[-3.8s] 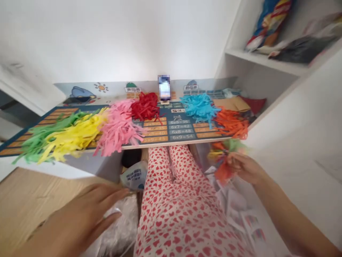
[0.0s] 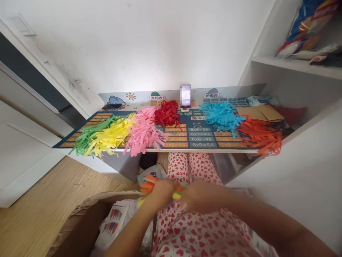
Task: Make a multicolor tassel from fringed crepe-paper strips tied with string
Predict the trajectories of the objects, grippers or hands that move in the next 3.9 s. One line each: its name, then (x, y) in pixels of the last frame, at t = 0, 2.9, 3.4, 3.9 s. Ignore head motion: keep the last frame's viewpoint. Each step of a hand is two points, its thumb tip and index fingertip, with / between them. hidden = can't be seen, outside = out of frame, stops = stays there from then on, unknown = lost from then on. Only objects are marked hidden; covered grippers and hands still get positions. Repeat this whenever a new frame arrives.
multicolor paper tassel bundle with white string: (159, 190) hidden (154, 175) (165, 180)
right hand: (189, 202)/(193, 206) (177, 181)/(182, 190) (179, 187)/(182, 193) (172, 177)/(172, 185)

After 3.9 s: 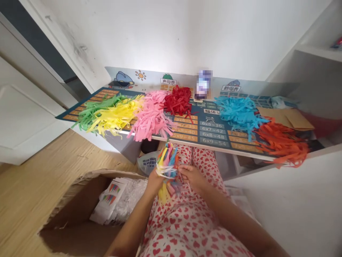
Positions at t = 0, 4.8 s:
multicolor paper tassel bundle with white string: (168, 170) (211, 125)
white printed packaging envelope: (112, 196) (115, 187)
left hand: (169, 173)/(169, 165) (85, 201)/(94, 199)

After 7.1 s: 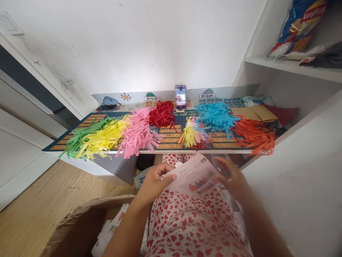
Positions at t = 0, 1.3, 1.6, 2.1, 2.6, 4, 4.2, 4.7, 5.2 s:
white printed packaging envelope: (193, 177) (185, 185) (179, 180) (178, 182) (177, 181) (178, 189) (181, 183) (224, 193) (218, 187)
left hand: (176, 175)/(174, 177) (170, 193)/(179, 197) (162, 205)/(169, 195) (162, 198)/(159, 198) (165, 199)/(164, 199) (163, 215)/(166, 188) (171, 188)/(170, 184) (208, 191)/(209, 192) (202, 181)/(193, 167)
right hand: (214, 171)/(214, 161) (210, 187)/(206, 166) (185, 191)/(172, 183) (179, 213)/(169, 203) (168, 201)/(168, 196) (198, 193)/(186, 183) (205, 185)/(195, 176) (244, 196)/(238, 191) (239, 186)/(233, 181)

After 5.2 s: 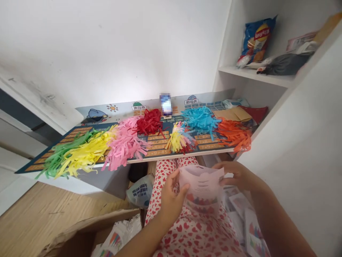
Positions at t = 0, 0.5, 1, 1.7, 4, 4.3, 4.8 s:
white printed packaging envelope: (201, 187) (203, 187) (183, 187) (193, 195) (192, 194) (191, 196) (185, 195)
left hand: (187, 183)/(179, 170) (195, 194)/(188, 180) (174, 190)/(162, 190) (175, 205)/(170, 204) (175, 203)/(168, 193) (169, 203)/(167, 194) (163, 202)/(162, 203)
right hand: (220, 183)/(215, 179) (217, 181)/(215, 179) (200, 178)/(207, 177) (215, 186)/(219, 188) (210, 183)/(212, 185) (207, 185)/(209, 185) (205, 183)/(208, 186)

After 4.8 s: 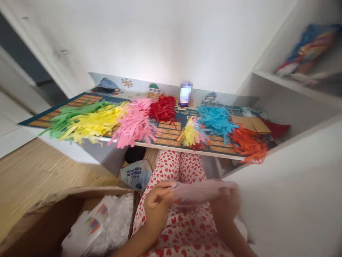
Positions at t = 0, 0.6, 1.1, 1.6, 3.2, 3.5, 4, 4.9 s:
white printed packaging envelope: (197, 192) (175, 186) (186, 194) (197, 197) (189, 198) (168, 159) (162, 150) (158, 154)
left hand: (172, 193)/(170, 193) (154, 190)/(148, 190) (159, 194)/(153, 191) (169, 191)/(162, 186) (129, 219)/(111, 203) (158, 188)/(153, 180) (159, 186)/(154, 184) (166, 182)/(159, 177)
right hand: (221, 186)/(221, 189) (209, 198)/(216, 194) (222, 206)/(228, 199) (229, 203)/(233, 202) (241, 194)/(232, 185) (181, 191)/(189, 176) (176, 176)/(183, 178) (175, 177)/(183, 177)

